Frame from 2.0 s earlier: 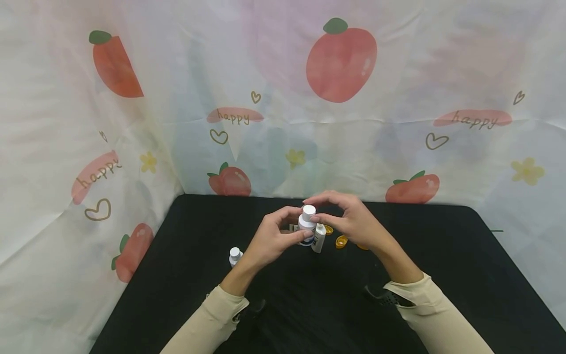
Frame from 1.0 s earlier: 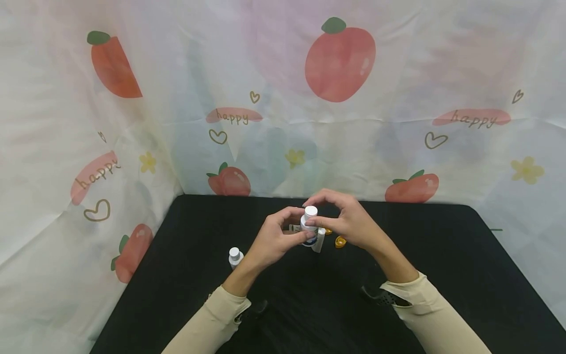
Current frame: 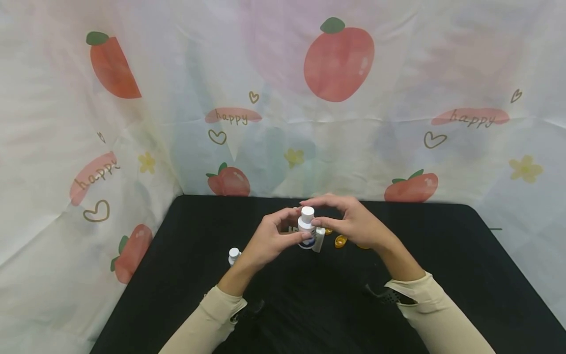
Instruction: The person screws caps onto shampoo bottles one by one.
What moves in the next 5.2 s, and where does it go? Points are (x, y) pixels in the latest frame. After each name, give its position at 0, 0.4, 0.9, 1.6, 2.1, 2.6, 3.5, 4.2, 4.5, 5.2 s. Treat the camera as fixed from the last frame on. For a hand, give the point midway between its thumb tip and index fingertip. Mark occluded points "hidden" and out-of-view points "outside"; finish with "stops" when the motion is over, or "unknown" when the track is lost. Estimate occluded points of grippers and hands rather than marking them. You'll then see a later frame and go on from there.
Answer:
round white bottle: (306, 230) (306, 230) (306, 230) (305, 229) (306, 231) (307, 230) (300, 239) (296, 237) (295, 236) (285, 248)
white screw cap: (308, 212) (307, 213) (308, 213) (306, 212) (308, 215) (310, 213) (302, 225) (298, 221) (296, 223) (285, 235)
left hand: (319, 226) (318, 225) (318, 224) (317, 224) (319, 227) (319, 226) (313, 234) (310, 231) (308, 232) (298, 244)
right hand: (318, 216) (316, 214) (317, 216) (316, 214) (317, 217) (318, 215) (312, 226) (308, 222) (307, 224) (296, 236)

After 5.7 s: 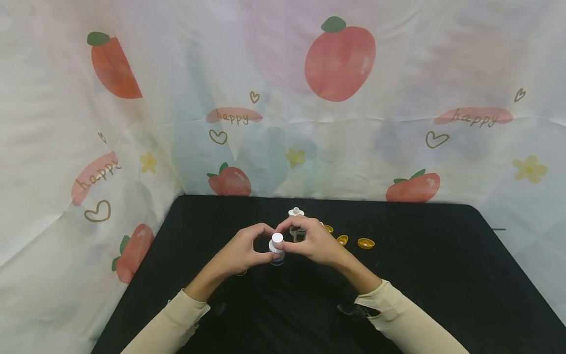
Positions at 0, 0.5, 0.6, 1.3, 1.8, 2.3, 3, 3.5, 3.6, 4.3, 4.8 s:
round white bottle: (277, 251) (269, 253) (267, 253) (257, 252) (255, 254) (255, 259) stops
white screw cap: (277, 239) (269, 241) (267, 241) (258, 241) (255, 244) (254, 248) stops
left hand: (290, 247) (281, 249) (279, 249) (269, 250) (267, 251) (267, 256) (267, 258) (267, 258) (267, 257) (274, 234) (283, 218)
right hand: (287, 240) (278, 242) (276, 242) (267, 242) (265, 244) (264, 249) (265, 253) (265, 253) (265, 252) (297, 235) (332, 220)

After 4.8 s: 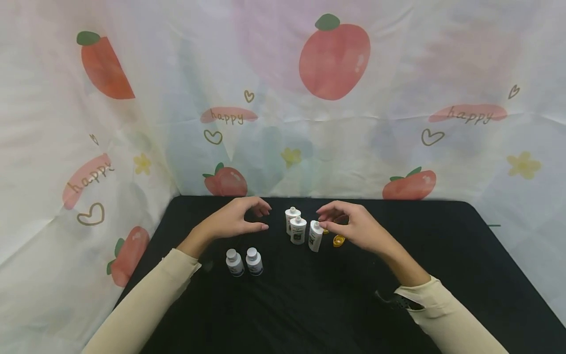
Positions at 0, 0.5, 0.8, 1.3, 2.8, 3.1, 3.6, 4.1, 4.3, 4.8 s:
flat white shampoo bottle: (292, 218) (292, 218) (292, 218) (292, 218) (289, 218) (286, 214) (280, 207) (277, 202) (277, 201) (274, 206)
gold oval cap: (362, 242) (362, 242) (362, 242) (362, 242) (362, 241) (363, 242) (362, 236) (361, 230) (359, 227) (355, 221)
left hand: (279, 218) (287, 207) (291, 206) (297, 209) (301, 215) (297, 211) (289, 203) (285, 196) stops
right hand: (329, 220) (351, 215) (356, 217) (361, 224) (369, 238) (368, 239) (369, 238) (366, 229) (365, 227) (362, 222)

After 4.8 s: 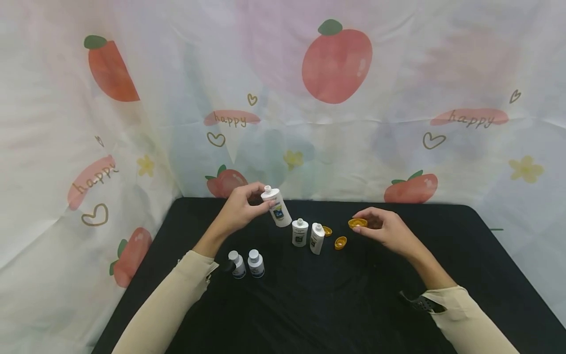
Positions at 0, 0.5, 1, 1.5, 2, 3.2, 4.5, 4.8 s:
flat white shampoo bottle: (277, 207) (280, 216) (287, 222) (295, 229) (300, 236) (306, 241) (303, 234) (303, 235)
gold oval cap: (357, 223) (354, 220) (346, 215) (333, 211) (326, 211) (314, 214) (308, 213) (307, 213)
left hand: (284, 201) (289, 208) (297, 214) (306, 220) (314, 227) (322, 228) (319, 223) (319, 223)
right hand: (364, 224) (361, 220) (355, 216) (341, 212) (335, 214) (323, 217) stops

